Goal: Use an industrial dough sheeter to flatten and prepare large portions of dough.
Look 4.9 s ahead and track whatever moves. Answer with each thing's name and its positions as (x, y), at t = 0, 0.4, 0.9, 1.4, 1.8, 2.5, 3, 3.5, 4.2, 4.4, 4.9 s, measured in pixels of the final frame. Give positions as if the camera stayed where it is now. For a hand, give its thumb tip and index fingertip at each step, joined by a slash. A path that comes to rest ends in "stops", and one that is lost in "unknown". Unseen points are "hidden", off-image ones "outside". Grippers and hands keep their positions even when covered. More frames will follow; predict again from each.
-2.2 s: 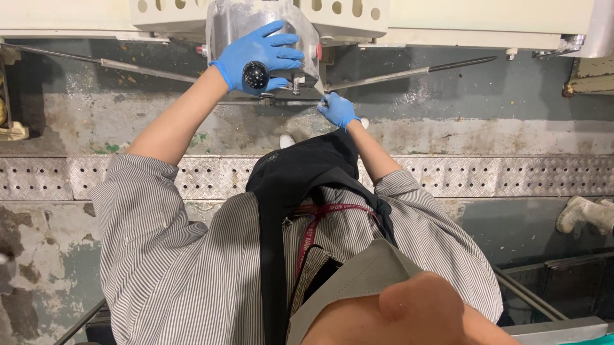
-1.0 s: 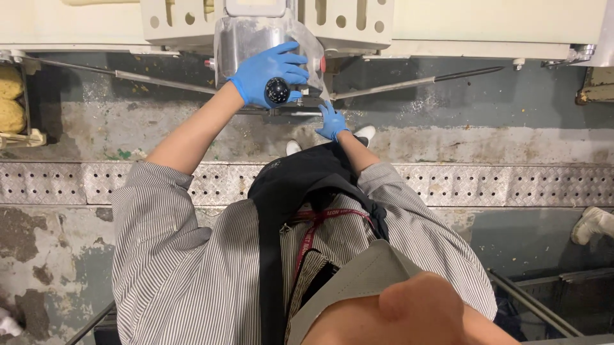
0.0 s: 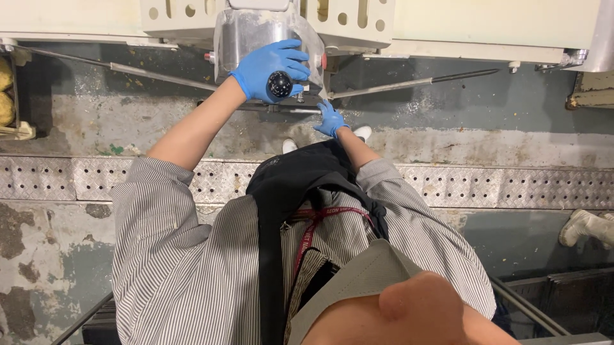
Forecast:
black-knobbed thickness lever: (279, 84) (280, 84) (284, 82) (294, 87) (296, 86) (296, 83) (296, 83) (295, 84) (302, 90) stops
right hand: (313, 128)/(318, 101) (313, 128)/(318, 101) (316, 122)/(321, 108) (321, 115)/(330, 115) (321, 114)/(329, 113) (321, 113)/(328, 111) (320, 112)/(327, 110) (321, 113)/(327, 110) (315, 127)/(320, 101) stops

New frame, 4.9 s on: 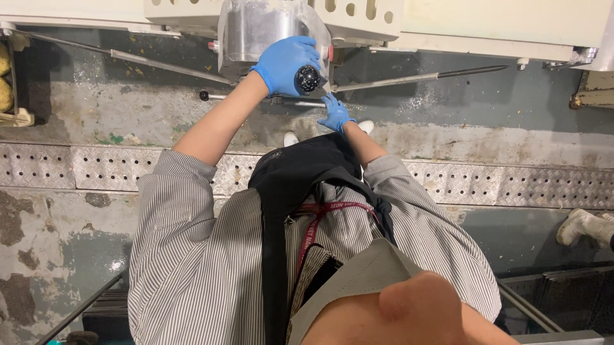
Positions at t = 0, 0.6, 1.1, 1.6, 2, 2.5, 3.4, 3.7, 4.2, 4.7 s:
right hand: (317, 122)/(322, 95) (316, 122)/(322, 96) (316, 121)/(322, 97) (317, 119)/(323, 99) (322, 110)/(332, 108) stops

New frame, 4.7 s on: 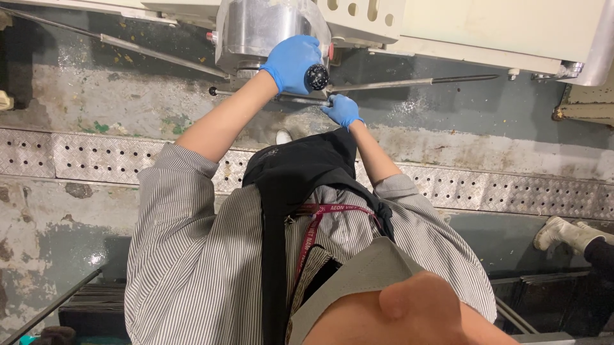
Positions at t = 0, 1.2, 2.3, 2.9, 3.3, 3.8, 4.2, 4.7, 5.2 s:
black-knobbed thickness lever: (317, 78) (321, 81) (321, 80) (322, 79) (323, 78) (326, 77) (328, 77) stops
left hand: (311, 80)/(307, 77) (318, 86)/(311, 78) (319, 82)/(310, 76) (321, 85)/(311, 77) (319, 83)/(310, 78) (317, 80)/(312, 75) (320, 77)/(314, 74) (330, 61)/(321, 67) (327, 67)/(319, 68)
right hand: (320, 108)/(328, 106) (312, 120)/(318, 94) (313, 119)/(320, 94) (314, 119)/(320, 94) (315, 119)/(320, 94) (319, 113)/(327, 104) (324, 109)/(333, 105) (326, 105)/(332, 103) (326, 104)/(330, 102)

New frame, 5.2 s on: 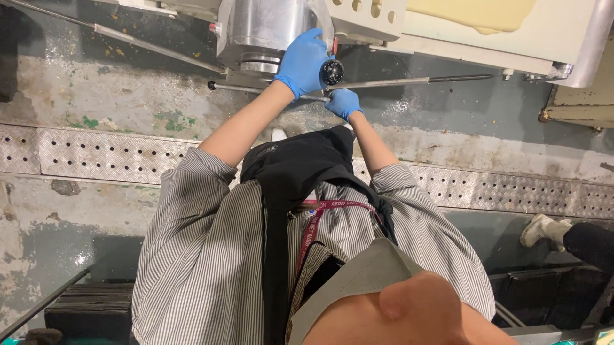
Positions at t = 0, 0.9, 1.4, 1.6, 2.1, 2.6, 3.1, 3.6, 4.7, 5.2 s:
black-knobbed thickness lever: (332, 72) (330, 71) (330, 70) (329, 70) (328, 70) (327, 72) (330, 74) (330, 67) (330, 59) (330, 57)
metal direction control bar with ball ends: (276, 93) (277, 92) (276, 93) (277, 92) (275, 93) (276, 92) (263, 88) (264, 81) stops
left hand: (330, 65)/(321, 66) (329, 61)/(320, 64) (328, 58)/(319, 62) (329, 57)/(318, 61) (328, 57)/(317, 62) (329, 58)/(316, 62) (330, 62)/(316, 64) (289, 77)/(297, 54) (322, 56)/(312, 51) (320, 60)/(314, 54)
right hand: (325, 102)/(328, 100) (325, 101)/(329, 97) (324, 103)/(327, 96) (323, 103)/(328, 97) (321, 103)/(328, 99) (320, 101)/(329, 98) (311, 111)/(320, 86) (311, 108)/(320, 80) (311, 103)/(319, 75) (310, 101)/(317, 75)

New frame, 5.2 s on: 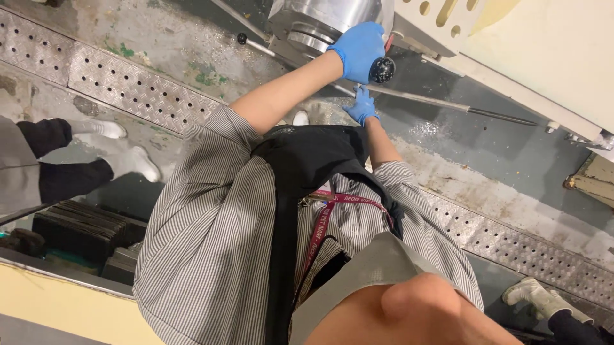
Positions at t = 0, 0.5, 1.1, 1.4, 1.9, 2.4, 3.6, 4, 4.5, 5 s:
right hand: (342, 107)/(355, 83) (341, 112)/(354, 90) (341, 108)/(354, 87) (340, 108)/(355, 88) (343, 103)/(351, 96) (351, 98)/(361, 97) stops

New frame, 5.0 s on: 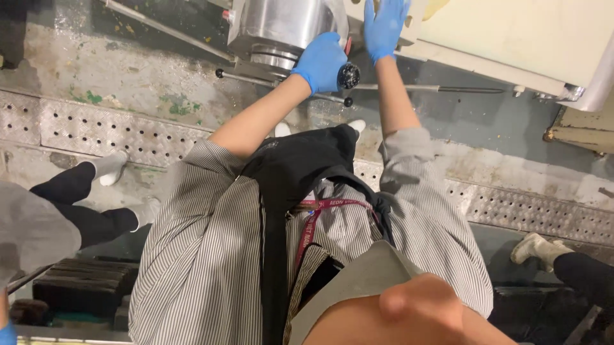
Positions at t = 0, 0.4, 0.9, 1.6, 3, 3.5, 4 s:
left hand: (340, 70)/(332, 67) (344, 66)/(339, 66) (346, 67)/(343, 64) (346, 66)/(343, 63) (347, 75)/(357, 45) (286, 91)/(287, 77) (272, 105)/(273, 91)

